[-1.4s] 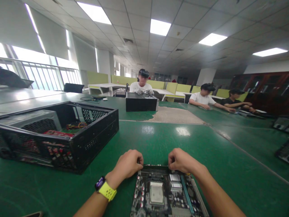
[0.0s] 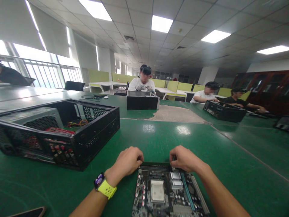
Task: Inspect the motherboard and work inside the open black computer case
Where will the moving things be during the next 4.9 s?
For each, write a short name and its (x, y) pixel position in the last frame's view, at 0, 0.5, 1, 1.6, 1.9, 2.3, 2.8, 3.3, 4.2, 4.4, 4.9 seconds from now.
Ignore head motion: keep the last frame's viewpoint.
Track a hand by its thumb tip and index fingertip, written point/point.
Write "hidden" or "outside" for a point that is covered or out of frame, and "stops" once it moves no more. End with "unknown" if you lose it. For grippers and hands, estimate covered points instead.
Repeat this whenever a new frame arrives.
motherboard: (167, 193) (168, 193) (167, 193) (168, 194) (168, 193) (169, 192) (215, 149) (221, 145) (216, 142) (225, 144) (225, 144)
open black computer case: (62, 132) (62, 132) (62, 132) (62, 132) (62, 132) (62, 132) (62, 132) (63, 132) (61, 133) (71, 141) (150, 162)
green RAM stick: (157, 165) (156, 165) (157, 165) (156, 166) (156, 165) (156, 166) (201, 137) hidden hidden hidden hidden
left hand: (140, 162)/(142, 164) (139, 163)/(142, 166) (139, 164)/(142, 167) (138, 167)/(141, 168) (142, 168)/(143, 165) (142, 147)/(139, 152) (139, 147)/(137, 151) (116, 126)/(111, 118) (121, 127)/(113, 127) (148, 131)/(139, 129) (248, 193)/(216, 165)
right hand: (175, 164)/(173, 165) (174, 166)/(171, 166) (174, 162)/(171, 163) (173, 165)/(170, 165) (166, 165)/(165, 162) (132, 208)/(138, 191) (195, 151)/(194, 147) (203, 145)/(202, 143) (196, 131)/(195, 129) (178, 126)/(177, 122) (152, 140)/(150, 139)

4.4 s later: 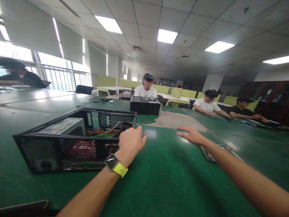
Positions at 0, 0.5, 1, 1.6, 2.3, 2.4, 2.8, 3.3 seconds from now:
open black computer case: (79, 140) (147, 165) (161, 170) (164, 173) stops
left hand: (147, 136)/(139, 134) (242, 206)/(212, 175) (151, 160)/(152, 155) (152, 159)/(154, 155) (151, 164)/(152, 158) (151, 164)/(153, 158) (151, 160)/(152, 157) (151, 160)/(151, 157)
right hand: (178, 133)/(177, 129) (151, 145)/(149, 145) (165, 164)/(161, 157) (171, 157)/(168, 154) (167, 159)/(164, 155) (167, 160)/(164, 155) (168, 160)/(165, 155) (168, 163)/(165, 154)

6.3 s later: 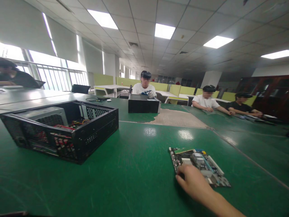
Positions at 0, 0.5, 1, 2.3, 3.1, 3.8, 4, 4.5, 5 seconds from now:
motherboard: (199, 167) (179, 184) (174, 187) (178, 185) (222, 147) (222, 147) (228, 148) stops
open black computer case: (63, 130) (63, 130) (63, 130) (63, 130) (63, 130) (58, 131) (64, 137) (140, 182) (155, 182)
green RAM stick: (184, 151) (165, 162) (162, 162) (162, 163) (208, 136) hidden hidden hidden hidden
right hand: (178, 175)/(178, 178) (151, 216)/(151, 206) (174, 163)/(168, 155) outside/(150, 183) (208, 147)/(210, 148) (201, 138)/(204, 139) (180, 128)/(181, 126) (151, 153)/(153, 150) (162, 166)/(159, 162)

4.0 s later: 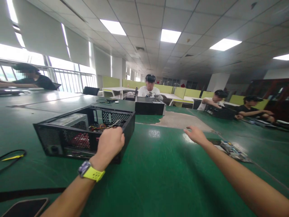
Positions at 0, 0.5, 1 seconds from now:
open black computer case: (88, 133) (151, 171) (162, 176)
left hand: (122, 134)/(119, 137) (262, 212)/(223, 192) (153, 169)/(153, 167)
right hand: (185, 130)/(186, 129) (158, 150)/(160, 149) (168, 164)/(165, 160)

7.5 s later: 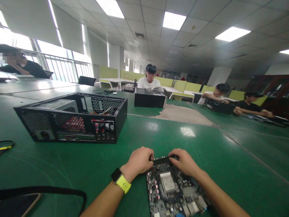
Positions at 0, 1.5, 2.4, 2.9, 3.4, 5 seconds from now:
motherboard: (174, 187) (175, 187) (184, 169) (222, 141) (225, 141) (231, 141)
green RAM stick: (161, 160) (162, 160) (168, 151) (210, 131) (213, 131) hidden
left hand: (150, 163)/(152, 163) (147, 162)/(149, 162) (142, 150)/(135, 156) (143, 151)/(138, 155) (121, 119)/(114, 118) unknown
right hand: (171, 159)/(168, 159) (176, 156)/(171, 156) (162, 193)/(160, 171) (208, 139)/(209, 140) (212, 142)/(214, 138) unknown

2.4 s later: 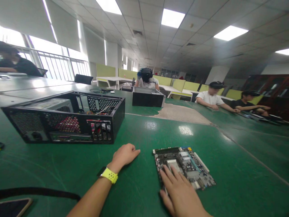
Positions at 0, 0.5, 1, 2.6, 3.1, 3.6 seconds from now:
motherboard: (183, 169) (220, 141) (223, 140) (230, 141) stops
open black computer case: (68, 118) (68, 118) (73, 118) hidden (183, 176) (182, 177)
green RAM stick: (167, 151) (209, 131) (211, 131) hidden hidden hidden
left hand: (140, 150)/(134, 157) (141, 151)/(136, 156) (118, 119)/(111, 118) unknown
right hand: (161, 194)/(159, 171) (207, 139)/(208, 139) (210, 141)/(213, 138) unknown

